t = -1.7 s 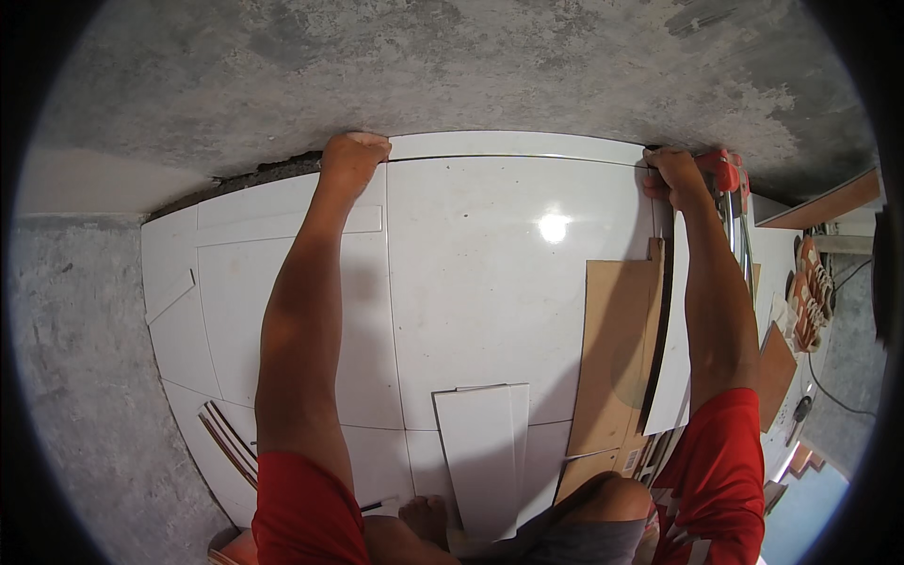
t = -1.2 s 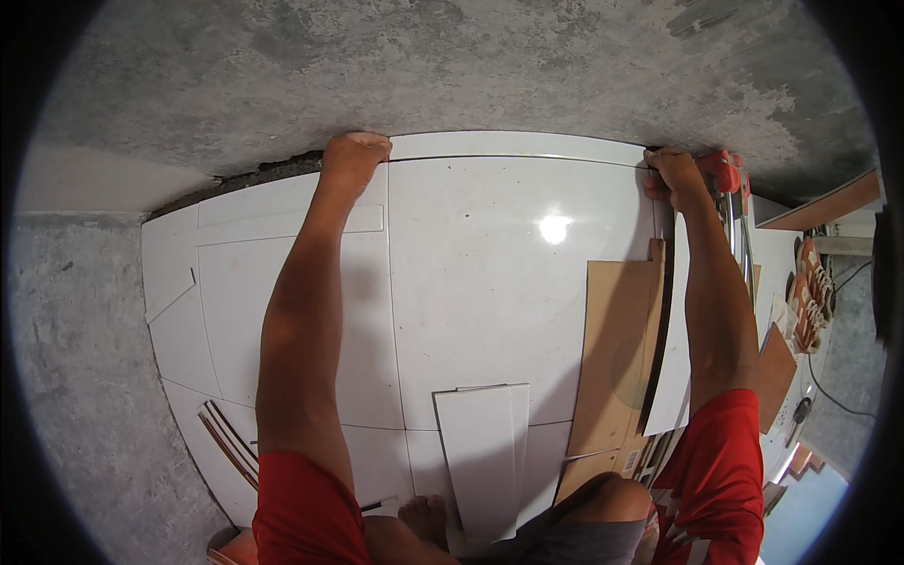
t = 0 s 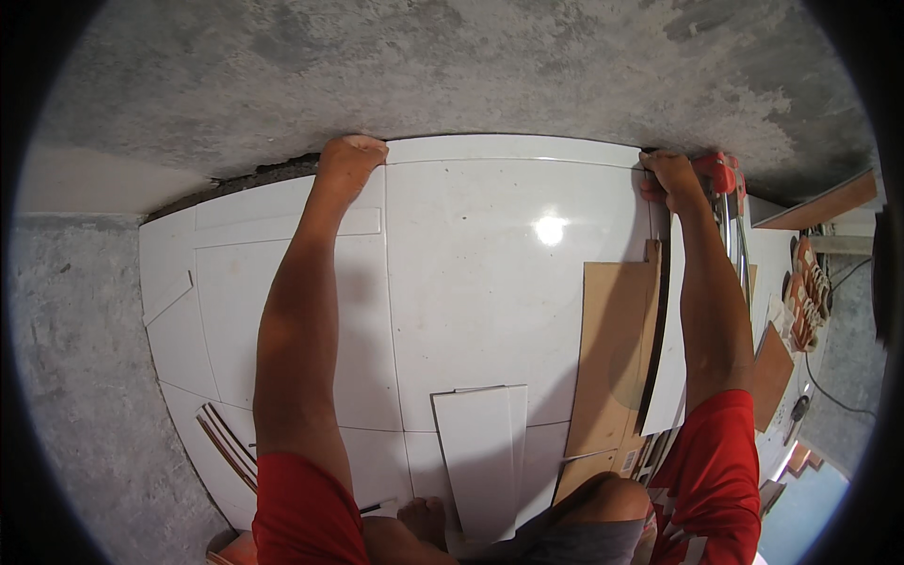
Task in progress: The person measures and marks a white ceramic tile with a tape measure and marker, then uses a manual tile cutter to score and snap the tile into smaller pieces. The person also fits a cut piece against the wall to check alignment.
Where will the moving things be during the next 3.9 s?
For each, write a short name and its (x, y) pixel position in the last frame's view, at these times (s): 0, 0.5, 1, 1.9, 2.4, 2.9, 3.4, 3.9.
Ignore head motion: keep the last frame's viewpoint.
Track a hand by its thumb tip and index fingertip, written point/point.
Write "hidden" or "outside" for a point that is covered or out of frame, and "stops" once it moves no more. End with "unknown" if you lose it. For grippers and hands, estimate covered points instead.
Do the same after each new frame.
narrow white tile strip with brown back: (514, 147) (511, 145) (511, 146) (496, 200) (487, 226) (499, 215) stops
left hand: (385, 151)/(383, 151) (379, 151)/(379, 150) (381, 151)/(378, 149) (354, 220)/(348, 210) (359, 260)/(350, 243) (406, 354)/(405, 336) outside outside
right hand: (640, 153)/(641, 159) (637, 153)/(637, 157) (639, 154)/(638, 156) (628, 214)/(632, 203) (609, 320)/(612, 290) (611, 521)/(632, 502) (614, 521)/(639, 504) (598, 531)/(622, 519)

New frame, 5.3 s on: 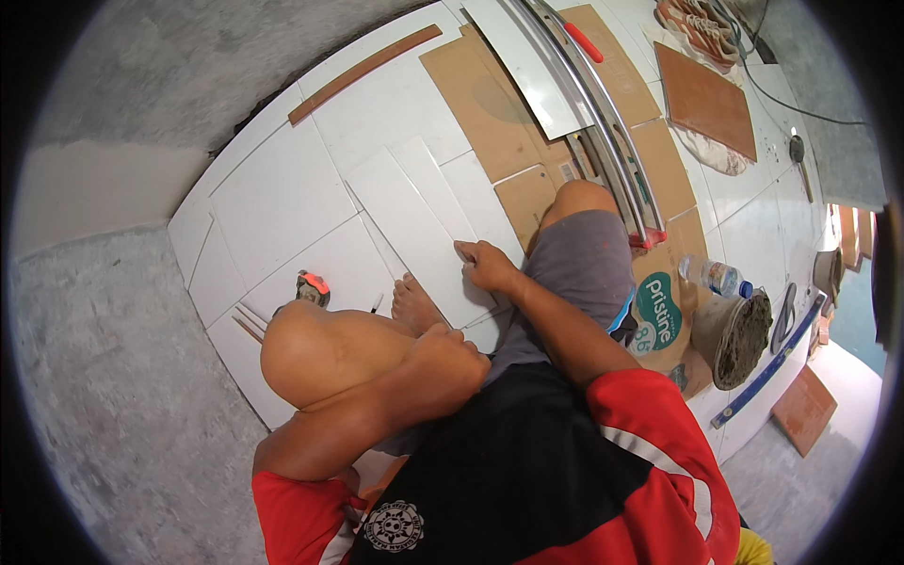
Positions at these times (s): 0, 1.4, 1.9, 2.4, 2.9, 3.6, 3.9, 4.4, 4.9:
bunch of thin white tile offcuts: (253, 321) (253, 321) (253, 321) (293, 351) (285, 356) (276, 385) (275, 378) (290, 349) (309, 309)
left hand: (469, 388)/(462, 372) (522, 322)/(516, 320) (277, 317)/(254, 308) (342, 373)/(313, 392) (333, 390)/(311, 404) (321, 405)/(318, 411) (327, 398)/(321, 407) (352, 376)/(330, 392) (371, 342)/(344, 355)
right hand: (466, 265)/(458, 253) (466, 254)/(472, 251) (484, 245)/(487, 249) stops

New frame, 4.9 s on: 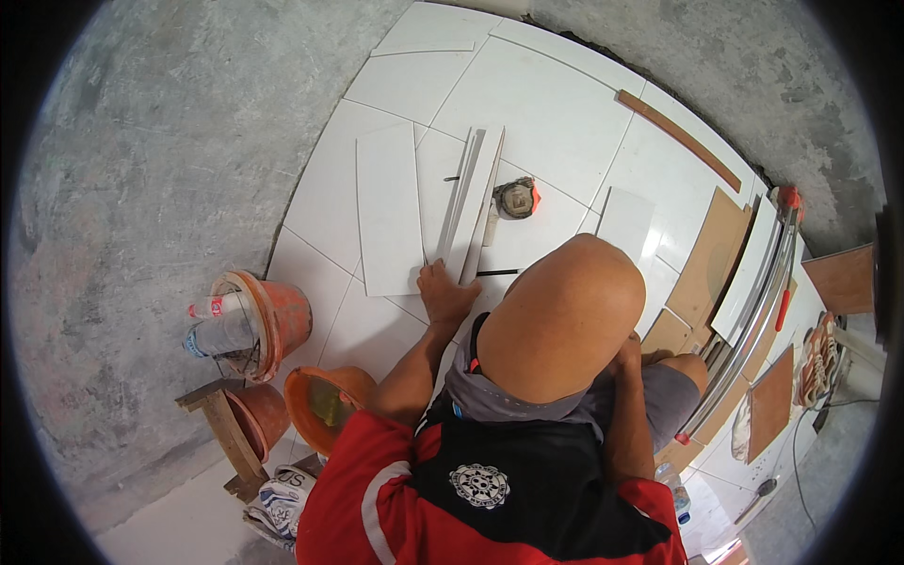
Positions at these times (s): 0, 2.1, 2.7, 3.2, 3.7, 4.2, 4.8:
bunch of thin white tile offcuts: (470, 205) (498, 195) stops
wide white rectangular ceramic tile: (388, 210) (388, 210) (398, 201) (399, 203) (386, 184) (543, 17) (860, 278)
left hand: (474, 282)/(439, 262) (424, 267)/(397, 249) (391, 255)/(357, 261) (371, 243)/(362, 260) (344, 230)/(362, 236) (431, 67)/(446, 120) (755, 200)/(746, 226)
right hand: (611, 321)/(608, 325) (608, 325)/(608, 336) (605, 323)/(604, 327) (605, 324)/(612, 326) (603, 322)/(611, 327) (663, 288)/(657, 283) (806, 356)/(806, 304)

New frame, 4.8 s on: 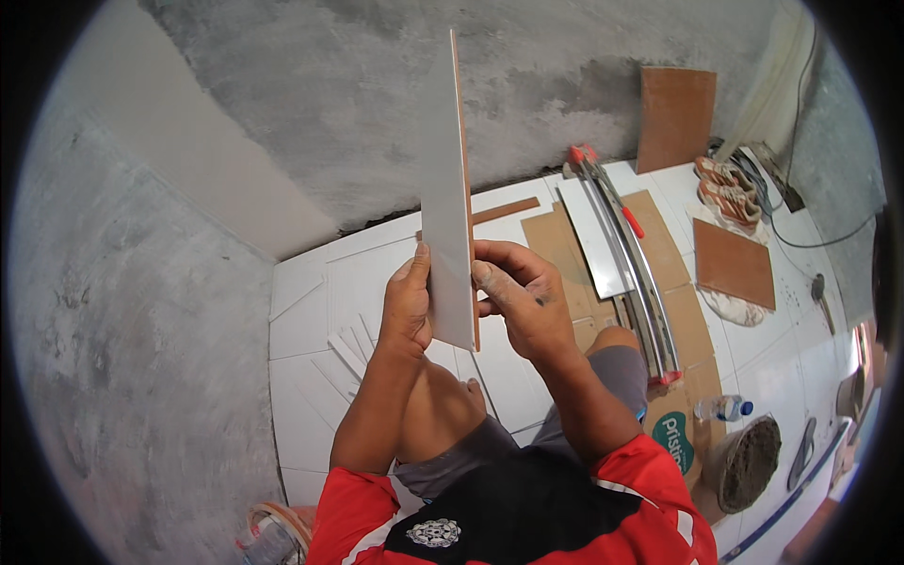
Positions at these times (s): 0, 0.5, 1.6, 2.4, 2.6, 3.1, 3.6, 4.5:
wide white rectangular ceramic tile: (448, 198) (468, 214) (497, 181) (463, 273) (452, 279) (459, 271) (513, 275) (507, 312)
left hand: (421, 243)/(450, 252) (435, 256)/(461, 264) (444, 260)/(446, 281) (433, 255)/(470, 266) (428, 260)/(468, 274) (428, 257)/(463, 264) (473, 268)/(478, 291) (461, 268)/(467, 263)
right hand: (476, 266)/(464, 247) (492, 262)/(487, 267) (579, 184)/(555, 174) (485, 291)/(481, 269) (462, 290)/(460, 272) (489, 270)/(482, 262) (564, 236)/(555, 237) (550, 266)/(538, 254)

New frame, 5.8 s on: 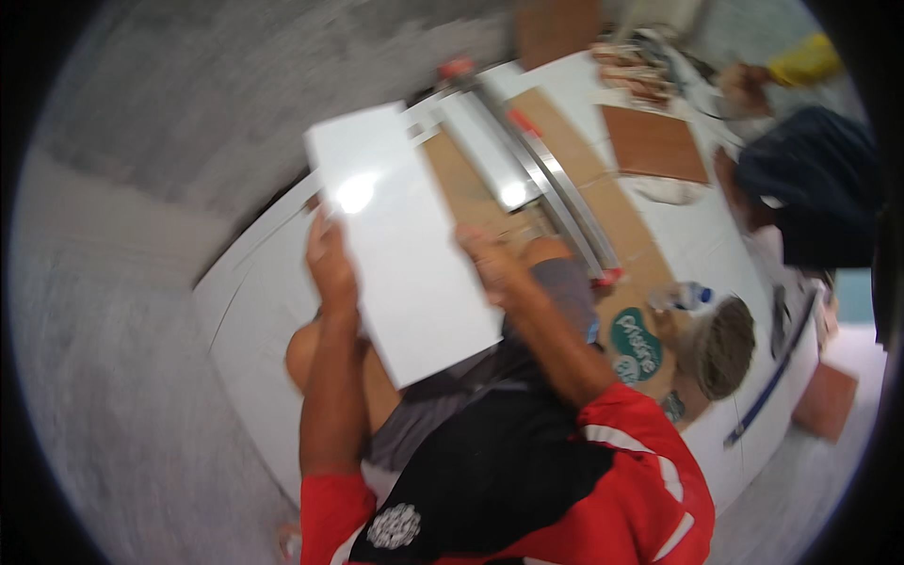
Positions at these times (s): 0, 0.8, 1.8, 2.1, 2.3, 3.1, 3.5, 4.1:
wide white rectangular ceramic tile: (403, 240) (404, 267) (404, 257) (405, 259) (401, 262) (416, 256) (457, 222) (528, 202)
left hand: (332, 224)/(331, 209) (357, 239)/(368, 224) (350, 226)/(362, 214) (346, 231)/(356, 218) (346, 233)/(356, 219) (374, 240)/(371, 217) (370, 237)/(348, 218) (307, 258)/(296, 239)
right hand: (448, 237)/(431, 239) (439, 260)/(430, 263) (454, 283)/(450, 264) (450, 285)/(449, 269) (446, 286)/(444, 273) (454, 275)/(443, 287) (498, 262)/(495, 257) (565, 231)/(555, 231)

